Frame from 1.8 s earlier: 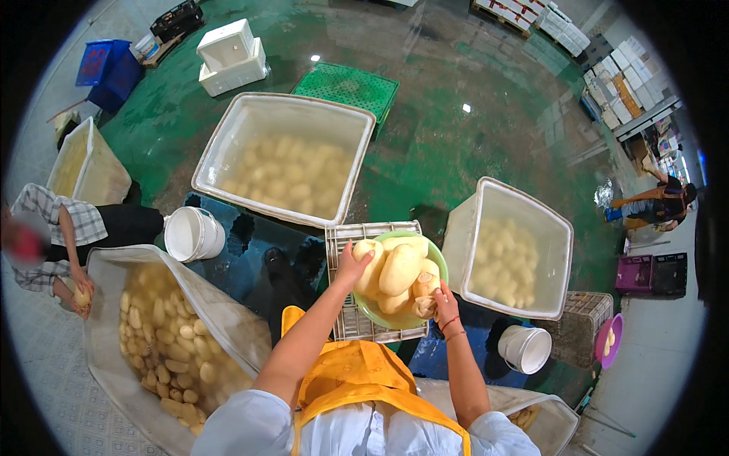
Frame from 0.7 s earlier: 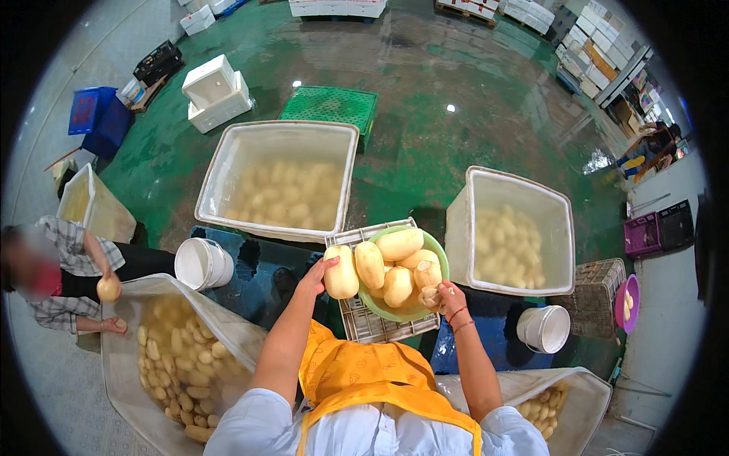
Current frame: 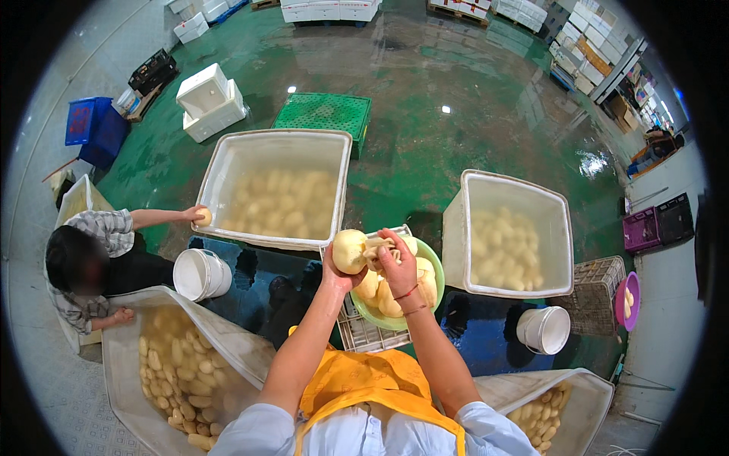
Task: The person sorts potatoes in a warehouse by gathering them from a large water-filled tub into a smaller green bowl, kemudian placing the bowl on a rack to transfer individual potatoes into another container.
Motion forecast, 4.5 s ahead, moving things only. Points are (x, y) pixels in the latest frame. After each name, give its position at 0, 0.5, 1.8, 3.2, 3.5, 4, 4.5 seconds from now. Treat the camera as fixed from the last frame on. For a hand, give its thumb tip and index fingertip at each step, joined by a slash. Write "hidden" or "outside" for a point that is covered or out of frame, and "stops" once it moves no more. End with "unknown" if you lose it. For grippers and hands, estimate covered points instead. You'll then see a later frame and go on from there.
peeled oval potato: (350, 251) (350, 246) (351, 217) (315, 224) (317, 218) stops
long peeled potato: (367, 285) (367, 285) (367, 285) (367, 285) (367, 285) (347, 241) (399, 280)
beige wiping cloth: (377, 252) (366, 233) (385, 215) (407, 254) (413, 249) (406, 265) (378, 256)
left hand: (333, 240)/(353, 235) (342, 233)/(356, 230) (359, 232)/(342, 209) (316, 228)/(307, 225) (325, 243)/(325, 235) (373, 277)/(348, 264) (378, 286)/(365, 262)
right hand: (380, 251)/(382, 234) (359, 227)/(360, 225) (383, 210)/(381, 200) (407, 248)/(408, 241) (413, 245)/(416, 238) (407, 261)/(404, 255) (373, 256)/(371, 249)

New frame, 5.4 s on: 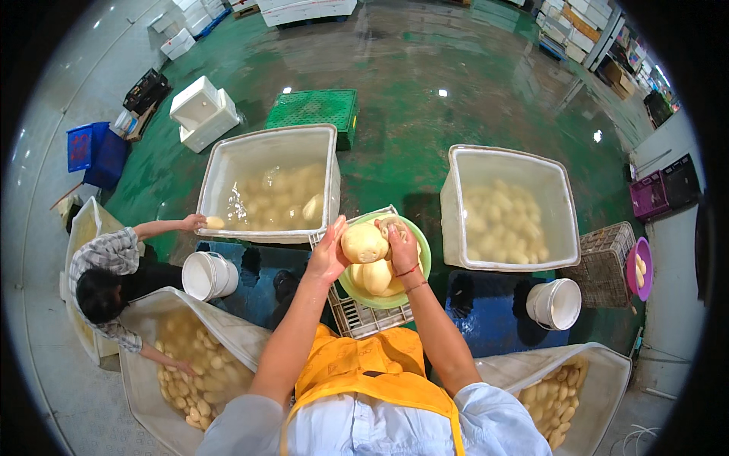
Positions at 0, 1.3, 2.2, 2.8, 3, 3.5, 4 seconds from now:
long peeled potato: (363, 243) (349, 246) (354, 224) (351, 232) (347, 239) (351, 240) (354, 231)
beige wiping cloth: (388, 227) (371, 239) (381, 236) (365, 246) (369, 246) (367, 215) (377, 228)
left hand: (341, 230)/(353, 218) (339, 236)/(357, 227) (332, 215)/(356, 214) (331, 225)/(347, 217) (328, 227)/(356, 224) (359, 243)/(357, 220) (363, 253)/(344, 212)
right hand: (387, 226)/(383, 221) (367, 242)/(362, 222) (381, 227)/(373, 216) (359, 247)/(358, 224) (367, 243)/(366, 224) (368, 216)/(363, 208) (377, 220)/(372, 211)

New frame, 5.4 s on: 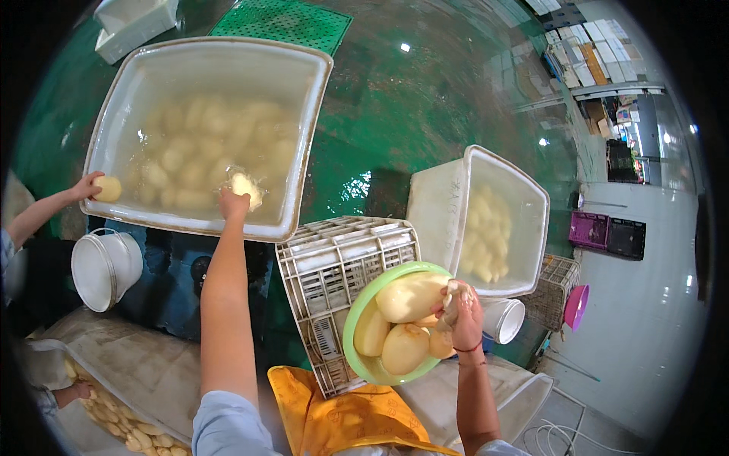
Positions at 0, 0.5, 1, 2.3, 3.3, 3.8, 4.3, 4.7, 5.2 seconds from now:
large peeled potato: (412, 296) (427, 292) (429, 293) (441, 351) (441, 362) (448, 358) (426, 334) (430, 333) (417, 328)
beige wiping cloth: (454, 301) (470, 315) (457, 307) (497, 331) (472, 322) (473, 320) (484, 349) (456, 304) (447, 358)
left hand: (250, 193)/(227, 188) (413, 312)/(425, 271) (411, 326)/(419, 286) (458, 355)/(447, 313) (449, 377)/(444, 333) (452, 369)/(448, 325) (442, 342)/(428, 306) (439, 355)/(423, 306) (403, 334)/(435, 304)
right hand: (464, 291)/(452, 281) (485, 307)/(477, 290) (463, 311)/(464, 292) (507, 338)/(502, 300) (492, 303)/(473, 302) (495, 304)/(481, 299) (493, 350)/(491, 325) (482, 287)/(466, 275) (475, 330)/(468, 301)

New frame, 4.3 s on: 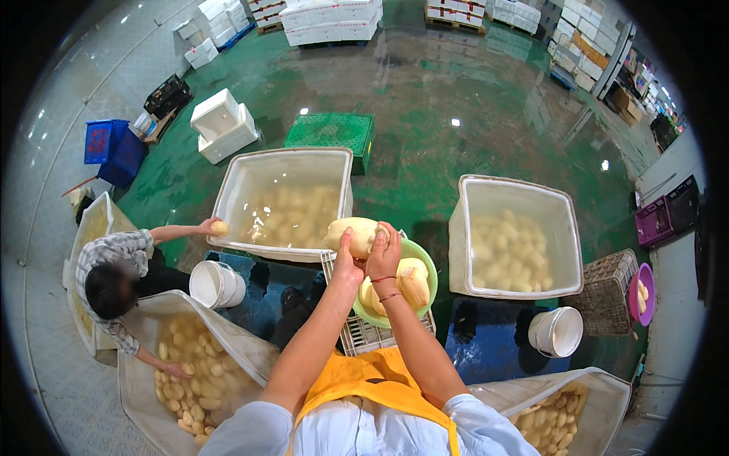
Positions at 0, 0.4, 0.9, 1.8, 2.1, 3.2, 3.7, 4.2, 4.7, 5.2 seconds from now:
large peeled potato: (354, 237) (351, 233) (351, 236) (321, 228) (309, 237) (328, 227) (328, 227) hidden hidden hidden
plump peeled potato: (379, 300) (379, 300) (379, 300) (379, 300) (379, 300) hidden (386, 290) (393, 278) (400, 270) (399, 276)
beige wiping cloth: (380, 237) (384, 233) (366, 249) hidden hidden (409, 240) (465, 275) (420, 275) (423, 271) (402, 268)
left hand: (348, 227)/(358, 228) (340, 226)/(351, 224) (335, 229)/(358, 224) (329, 226)/(311, 233) (321, 237)/(313, 236) (410, 258)/(408, 249) (400, 295)/(392, 289) (408, 287)/(390, 275) (411, 283)/(404, 266) (411, 296)/(414, 275)
right hand: (380, 233)/(382, 224) (393, 220)/(387, 218) (370, 226)/(368, 216) (449, 257)/(448, 253) (431, 253)/(433, 245) (419, 257)/(413, 255) (475, 268)/(460, 261) (418, 263)/(409, 265) (410, 273)/(403, 267) (407, 261)/(402, 261)

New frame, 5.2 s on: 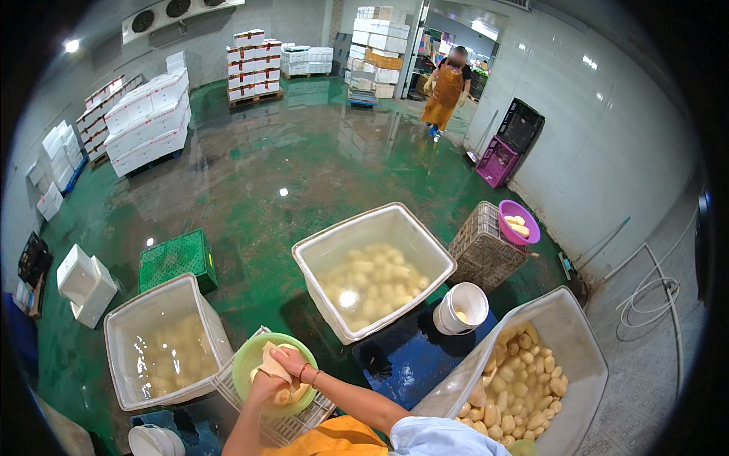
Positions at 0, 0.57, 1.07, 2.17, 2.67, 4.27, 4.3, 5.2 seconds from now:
plump peeled potato: (273, 368) (278, 369) (286, 371) (271, 364) (270, 353) (250, 344) (252, 346) (250, 356)
beige wiping cloth: (272, 360) (285, 369) (289, 354) (270, 346) (272, 339) (272, 331) (270, 331) (264, 334)
left hand: (291, 379)/(284, 361) (294, 393)/(274, 371) (291, 390)/(277, 362) (281, 363)/(271, 354) (282, 363)/(277, 348) (254, 341)/(233, 343) (252, 343)/(233, 346) (256, 358)/(234, 357)
right hand: (272, 352)/(269, 354) (280, 355)/(277, 361) (276, 351)/(274, 355) (276, 351)/(273, 347) (279, 344)/(275, 337) (273, 334)/(266, 331) stops

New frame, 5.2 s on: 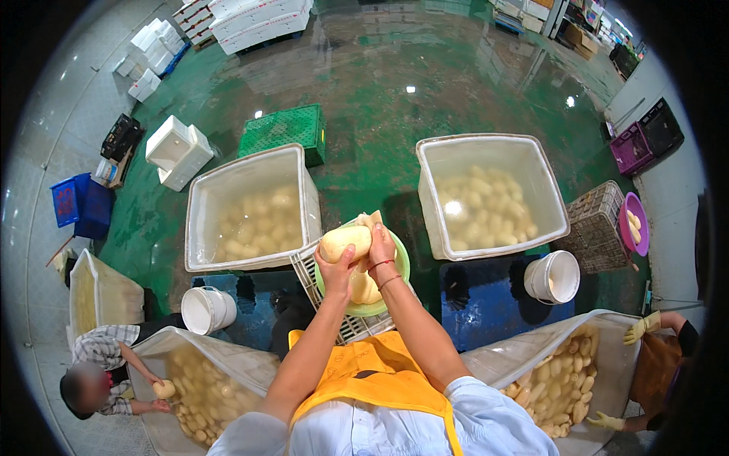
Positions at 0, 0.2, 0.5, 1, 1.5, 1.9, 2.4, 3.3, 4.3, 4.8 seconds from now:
plump peeled potato: (345, 243) (348, 245) (340, 241) (347, 242) (338, 240) (356, 247) (356, 245) (346, 265) (352, 253) (335, 249)
beige wiping cloth: (369, 223) (376, 225) (374, 233) (373, 221) (366, 226) (379, 224) (384, 225) (344, 230) (368, 222) (342, 222)
left hand: (352, 248)/(327, 240) (349, 250)/(328, 240) (337, 246)/(325, 236) (358, 253)/(324, 239) (345, 248)/(322, 236) (368, 264)/(342, 230) (360, 265)/(341, 235) (349, 262)/(351, 233) (361, 276)/(349, 234) (346, 267)/(329, 233)
right hand: (377, 223)/(368, 221) (383, 225)/(370, 224) (383, 226)/(368, 221) (379, 224)/(369, 217) (376, 224)/(367, 216) (386, 219)/(368, 216) (387, 227)/(377, 221) (356, 240)/(349, 226) (373, 218)/(363, 213) (350, 225)/(343, 224)

